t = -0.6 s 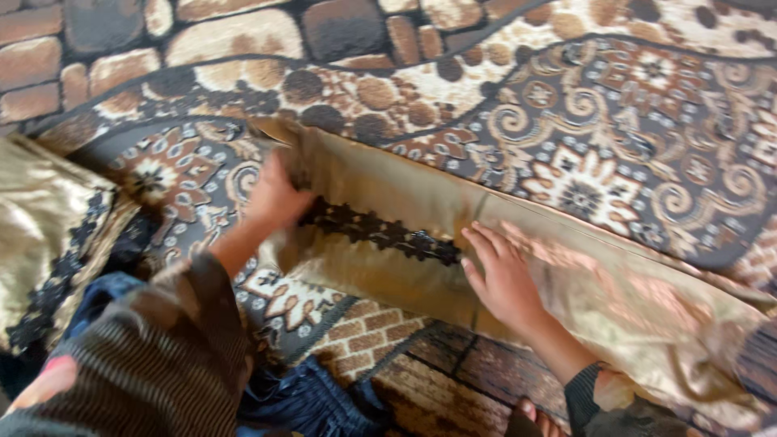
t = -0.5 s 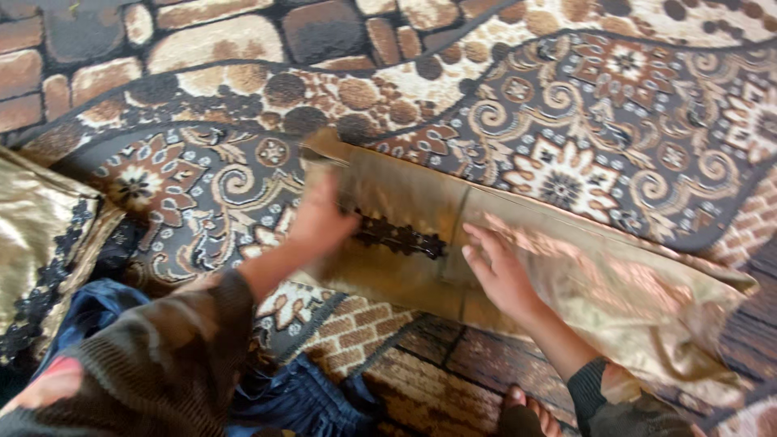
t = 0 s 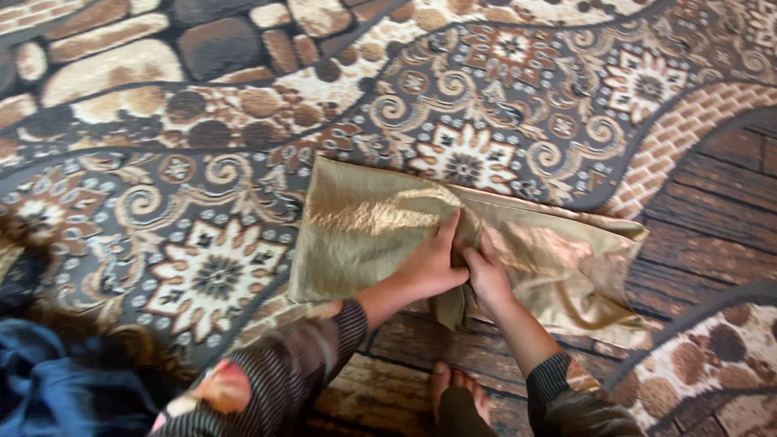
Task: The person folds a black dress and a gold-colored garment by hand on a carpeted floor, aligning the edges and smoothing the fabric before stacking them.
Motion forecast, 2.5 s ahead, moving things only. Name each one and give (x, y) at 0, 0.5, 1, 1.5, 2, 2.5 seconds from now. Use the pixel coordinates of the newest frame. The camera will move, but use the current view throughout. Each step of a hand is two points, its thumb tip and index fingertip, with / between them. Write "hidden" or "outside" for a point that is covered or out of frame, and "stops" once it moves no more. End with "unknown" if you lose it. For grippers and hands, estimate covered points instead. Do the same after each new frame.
gold satin garment with black lace trim: (467, 249) (512, 261) (505, 263) (482, 257) (459, 245) (487, 252)
left hand: (464, 271)/(451, 209) (430, 254)/(430, 215) (392, 237)/(375, 232) (380, 229)/(365, 222) (435, 207)/(403, 171) (446, 245)/(430, 215)
right hand: (464, 241)/(464, 222) (630, 288)/(644, 258) (628, 289)/(645, 275) (601, 279)/(613, 266) (548, 249)/(534, 237) (533, 262)/(534, 255)

